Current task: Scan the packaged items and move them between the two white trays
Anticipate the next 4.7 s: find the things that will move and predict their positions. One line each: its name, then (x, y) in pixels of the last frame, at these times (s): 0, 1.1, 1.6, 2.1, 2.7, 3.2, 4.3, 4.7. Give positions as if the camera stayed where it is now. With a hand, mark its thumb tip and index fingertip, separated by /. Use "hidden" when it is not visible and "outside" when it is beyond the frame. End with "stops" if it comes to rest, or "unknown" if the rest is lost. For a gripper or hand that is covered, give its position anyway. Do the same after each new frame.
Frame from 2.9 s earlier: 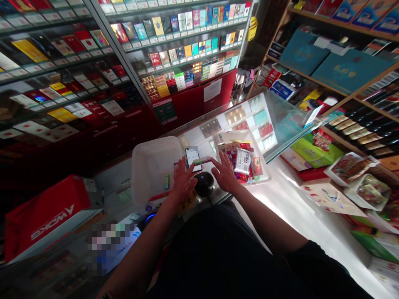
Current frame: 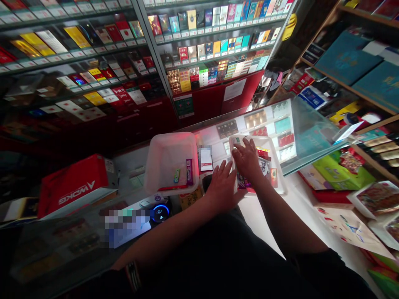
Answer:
purple candy stick pack: (189, 171) (189, 175) (188, 175) (188, 174) (185, 167) (185, 163) (201, 166) (202, 166)
left hand: (246, 192)/(239, 171) (191, 180)/(185, 177) (192, 181)/(189, 176) (192, 183)/(189, 176) (187, 177)/(186, 178) (180, 171)/(179, 170) (183, 166)/(186, 166) (183, 166)/(185, 166)
right hand: (231, 149)/(230, 144) (186, 163)/(184, 161) (184, 167)/(184, 163) (189, 165)/(185, 160) (192, 160)/(189, 160) (200, 155)/(198, 156) (218, 165)/(215, 166) (218, 164)/(215, 166)

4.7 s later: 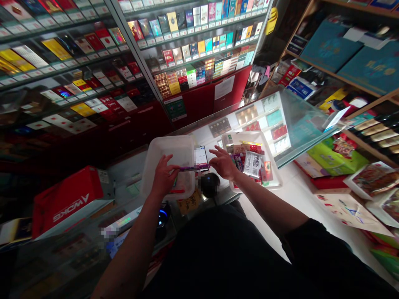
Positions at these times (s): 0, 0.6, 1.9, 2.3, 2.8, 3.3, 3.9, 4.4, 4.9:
purple candy stick pack: (193, 168) (205, 160) (238, 161) (239, 158) (230, 160) stops
left hand: (177, 169)/(180, 169) (188, 164)/(190, 164) (243, 180)/(243, 177) (247, 180)/(246, 176) (225, 176)/(226, 177) (174, 177)/(174, 180) (171, 182)/(167, 183) (170, 180)/(170, 181) (166, 178)/(167, 175)
right hand: (212, 164)/(210, 166) (223, 154)/(220, 156) (241, 151)/(236, 151) (241, 147)/(237, 148) (221, 147)/(220, 149) (187, 161)/(189, 160) (177, 174)/(176, 172) (174, 177)/(174, 176) (178, 170)/(175, 167)

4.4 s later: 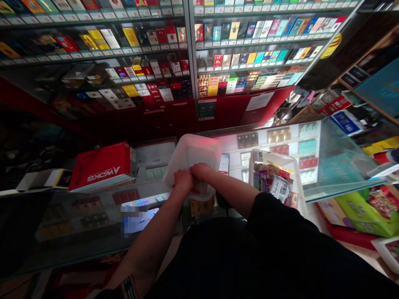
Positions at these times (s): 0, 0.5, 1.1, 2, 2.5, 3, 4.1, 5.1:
green gum pack: hidden (193, 171) (206, 164) (231, 165) (235, 165) (235, 166) (237, 169) (284, 180)
left hand: (190, 177)/(189, 178) (188, 174)/(189, 171) (199, 167)/(199, 160) (224, 164)/(222, 163) (229, 166)/(228, 163) (226, 167)/(225, 164) (233, 174)/(231, 168) unknown
right hand: (195, 176)/(195, 174) (201, 170)/(199, 167) (215, 168)/(212, 164) (240, 170)/(239, 167) (246, 170)/(242, 169) (245, 171)/(238, 167) (253, 173)/(242, 169) (292, 191)/(286, 186)

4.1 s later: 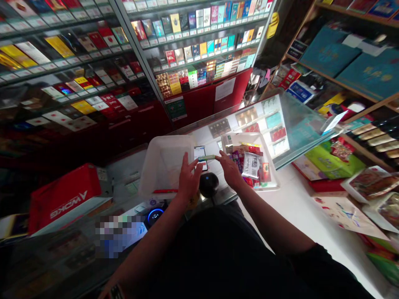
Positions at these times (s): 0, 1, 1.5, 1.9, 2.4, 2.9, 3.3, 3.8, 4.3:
green gum pack: (206, 158) (253, 155) (254, 155) (246, 154) hidden hidden hidden hidden hidden
right hand: (220, 156)/(213, 156) (260, 163)/(256, 161) (261, 162)/(257, 156) (245, 155)/(242, 149) (215, 156)/(216, 150) (181, 174)/(183, 170) (173, 189)/(176, 185) (175, 195)/(174, 189) unknown

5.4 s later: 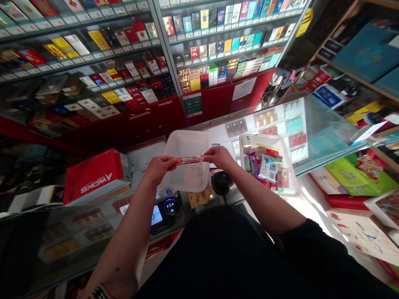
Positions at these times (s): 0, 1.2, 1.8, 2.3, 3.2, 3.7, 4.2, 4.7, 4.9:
long red snack stick: (186, 159) (201, 155) (204, 157) (207, 159) (209, 159) (211, 156) (221, 158) (248, 165) (264, 172)
left hand: (180, 159)/(178, 161) (188, 157)/(188, 156) (191, 156)/(192, 157) (195, 157)/(197, 157) (195, 157)/(197, 157) (196, 156)/(198, 156) (205, 157)/(206, 158) (236, 164)/(236, 166) (250, 173)/(250, 174)
right hand: (205, 158)/(204, 158) (220, 154)/(217, 153) (223, 157)/(221, 158) (226, 161)/(223, 162) (228, 159)/(225, 161) (231, 157)/(228, 158) (241, 159)/(238, 161) (273, 168)/(269, 168) (287, 175)/(283, 173)

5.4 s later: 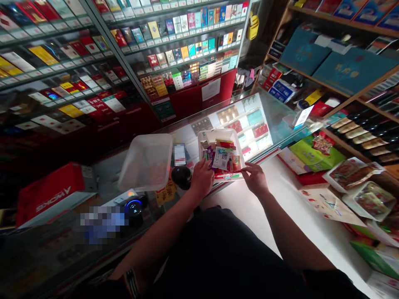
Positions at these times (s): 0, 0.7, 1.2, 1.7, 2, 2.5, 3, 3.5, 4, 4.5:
yellow and pink snack packet: (225, 145) (225, 145) (225, 145) (225, 145) (225, 145) (225, 145) (219, 140) (217, 137) (210, 132) (200, 133)
left hand: (213, 176)/(214, 177) (165, 187)/(165, 180) (164, 184)/(166, 181) (164, 183)/(165, 179) (164, 177)/(166, 177) (180, 153)/(183, 158) (195, 147)/(197, 150) (206, 143)/(207, 144) (203, 137)/(205, 133) (194, 137)/(194, 133)
right hand: (243, 171)/(241, 171) (242, 173)/(243, 175) (240, 168)/(242, 170) (241, 164)/(243, 170) (248, 171)/(249, 174) (225, 143)/(223, 144) (226, 139)/(225, 135) (225, 135)/(225, 134) (220, 127)/(218, 128) (210, 128)/(206, 127)

